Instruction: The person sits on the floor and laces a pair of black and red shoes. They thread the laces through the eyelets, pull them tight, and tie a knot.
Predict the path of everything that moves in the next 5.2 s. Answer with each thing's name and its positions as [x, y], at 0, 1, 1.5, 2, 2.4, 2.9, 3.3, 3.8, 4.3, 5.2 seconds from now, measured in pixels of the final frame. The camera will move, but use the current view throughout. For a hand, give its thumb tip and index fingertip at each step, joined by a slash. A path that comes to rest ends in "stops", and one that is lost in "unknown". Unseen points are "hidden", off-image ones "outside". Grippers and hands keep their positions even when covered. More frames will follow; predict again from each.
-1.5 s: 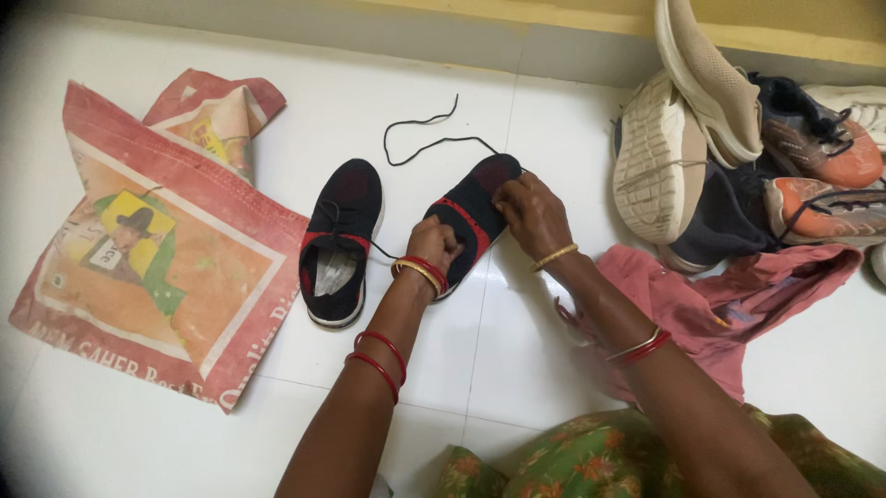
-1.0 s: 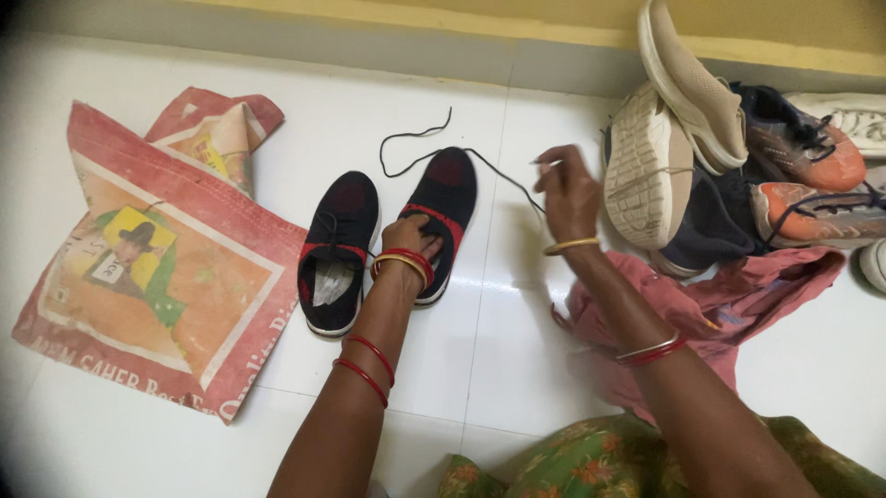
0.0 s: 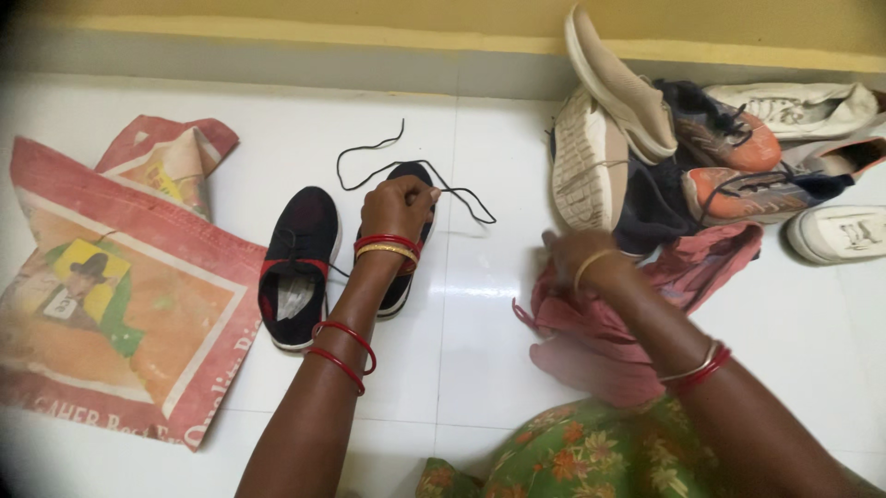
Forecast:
black shoelace: [401, 162] [407, 138] [408, 126] [429, 117] [380, 145] [396, 143] [394, 149] [380, 160] [411, 184] [364, 150]
pink cloth: [644, 304] [506, 284] [490, 265] [484, 263] [512, 260] [489, 267] [517, 259] [526, 260] [516, 274] [585, 283]
left hand: [436, 192]/[433, 203] [397, 122]/[403, 129] [415, 165]/[421, 159] [419, 150]/[420, 156] [362, 131]/[361, 135] [380, 167]/[390, 168] [339, 128]/[336, 142] [276, 146]/[268, 118] [389, 171]/[393, 179] [186, 108]/[199, 120]
right hand: [546, 287]/[555, 247] [459, 192]/[445, 187] [439, 162]/[420, 126] [438, 175]/[429, 169] [479, 151]/[473, 138] [409, 180]/[409, 181] [474, 174]/[469, 173] [489, 166]/[484, 159] [449, 200]/[437, 184] [598, 236]/[599, 204]

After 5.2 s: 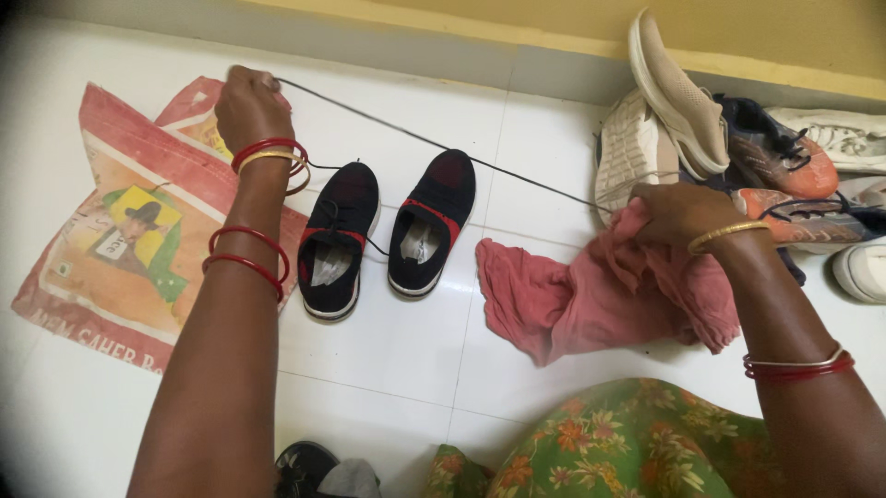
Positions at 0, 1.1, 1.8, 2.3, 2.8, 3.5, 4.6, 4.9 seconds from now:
black shoelace: [415, 136] [376, 129] [487, 128] [481, 140] [476, 139] [477, 140] [485, 138] [486, 138]
pink cloth: [616, 288] [596, 281] stops
left hand: [258, 79]/[267, 92] [204, 106]/[192, 116] [422, 110]/[414, 112] [438, 212]/[420, 224] [438, 245]/[431, 221] [429, 227]/[418, 219] [445, 237]/[446, 237] [445, 235]/[443, 235]
right hand: [633, 243]/[637, 213] [592, 159]/[594, 160] [539, 149]/[536, 142] [489, 200]/[485, 195] [472, 209]/[470, 204] [466, 200]/[463, 200] stops

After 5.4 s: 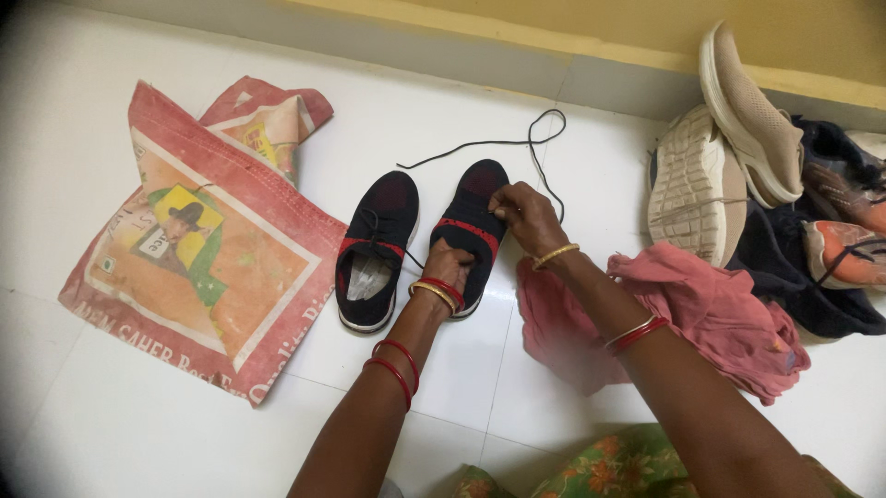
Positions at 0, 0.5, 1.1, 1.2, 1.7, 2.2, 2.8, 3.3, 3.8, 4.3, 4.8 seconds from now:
left hand: [470, 255]/[468, 242] [473, 237]/[468, 231] [474, 249]/[471, 231] [475, 247]/[469, 234] [475, 252]/[471, 235] [476, 252]/[471, 237] [479, 238]/[470, 229] stops

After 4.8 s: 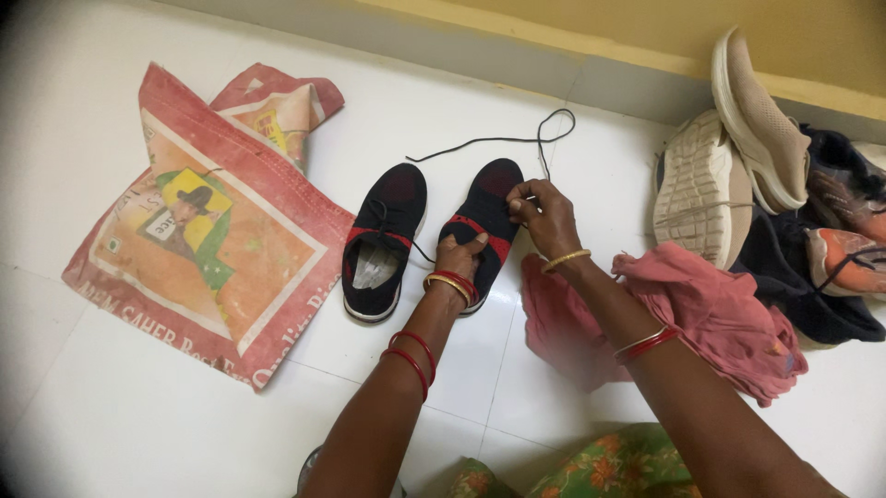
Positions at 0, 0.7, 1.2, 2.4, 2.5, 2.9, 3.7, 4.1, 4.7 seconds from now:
black and red shoe: [480, 228] [482, 231] [477, 231] [473, 227] [472, 225] [470, 220] [477, 207] [480, 212] [508, 216]
black shoelace: [534, 140] [533, 138] [531, 140] [539, 139] [539, 137] [536, 140] [535, 133] [542, 134] [476, 147]
left hand: [487, 234]/[483, 226] [489, 237]/[487, 225] [488, 240]/[483, 232] [469, 232]/[462, 236] [462, 232]/[458, 234] [468, 226]/[467, 232] [471, 220]/[453, 219] [467, 214]/[461, 218] [431, 153]/[415, 153]
right hand: [515, 200]/[513, 198] [510, 201]/[508, 199] [508, 201]/[503, 199] [474, 214]/[486, 203] [468, 230]/[483, 208] [483, 238]/[477, 210] [484, 230]/[489, 211] [486, 220]/[488, 208] [528, 210]/[527, 202]

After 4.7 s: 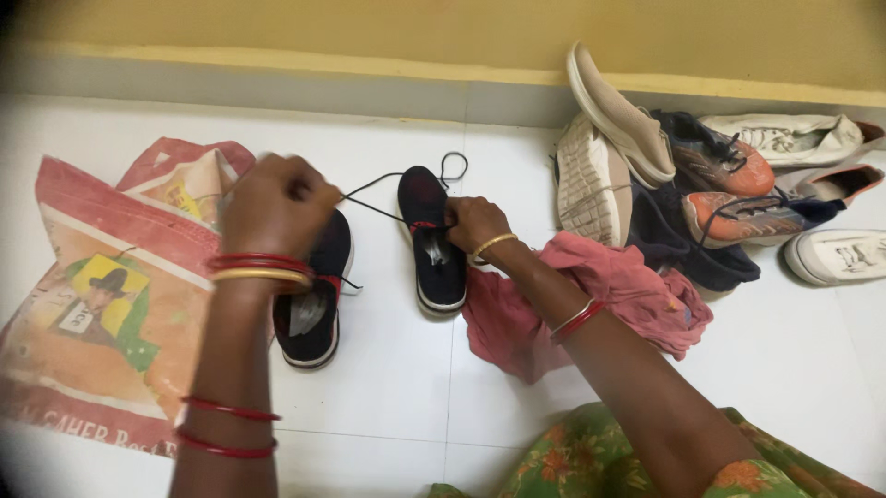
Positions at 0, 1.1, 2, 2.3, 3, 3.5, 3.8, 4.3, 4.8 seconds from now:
black and red shoe: [433, 238] [426, 242] [428, 239] [429, 239] [428, 238] [428, 240] [414, 245] stops
black shoelace: [374, 183] [443, 187] [445, 188] [447, 188] [446, 189] [446, 193] [433, 205] stops
left hand: [331, 195]/[318, 197] [385, 237]/[378, 239] [408, 247]/[398, 235] [407, 239]/[404, 232] [405, 246]/[402, 243] [412, 257]/[408, 251] [416, 262]/[411, 255] [413, 274]/[402, 256] [413, 276]/[408, 265]
right hand: [452, 229]/[450, 222] [480, 228]/[473, 229] [434, 254]/[430, 252] [438, 258]/[438, 254] [427, 259]/[430, 257] [433, 256]/[435, 258] [425, 258]/[432, 262] [429, 262]/[431, 272] [426, 263]/[424, 266]

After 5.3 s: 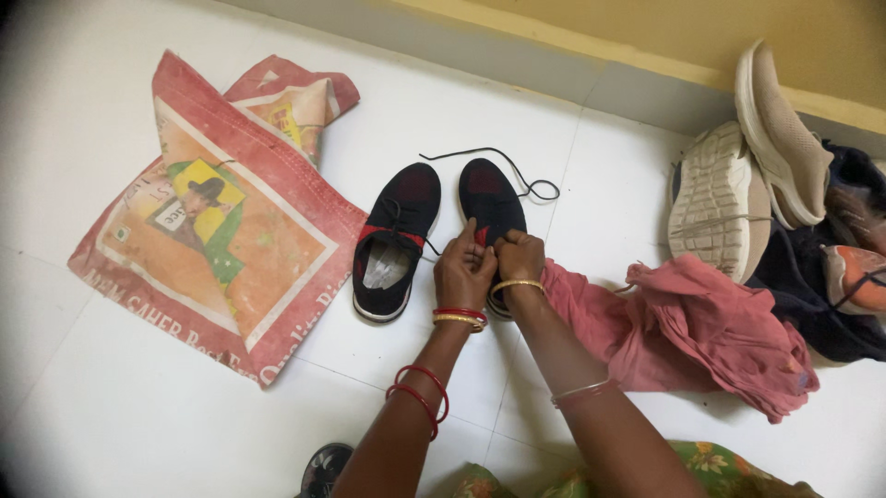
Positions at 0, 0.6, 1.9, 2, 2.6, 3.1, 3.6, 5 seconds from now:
black and red shoe: [494, 224] [506, 219] [507, 224] stops
left hand: [491, 249]/[476, 223] [510, 245]/[503, 235] [510, 255]/[484, 221] [510, 254]/[484, 219] [507, 253]/[496, 218] [510, 259]/[515, 232] [509, 239]/[504, 224] [507, 240]/[505, 220]
right hand: [499, 242]/[495, 247] [518, 238]/[512, 236] [517, 239]/[522, 239] [520, 239]/[523, 239] [522, 237]/[521, 233] [532, 241]/[526, 235] [520, 234]/[515, 227] [525, 239]/[520, 231]

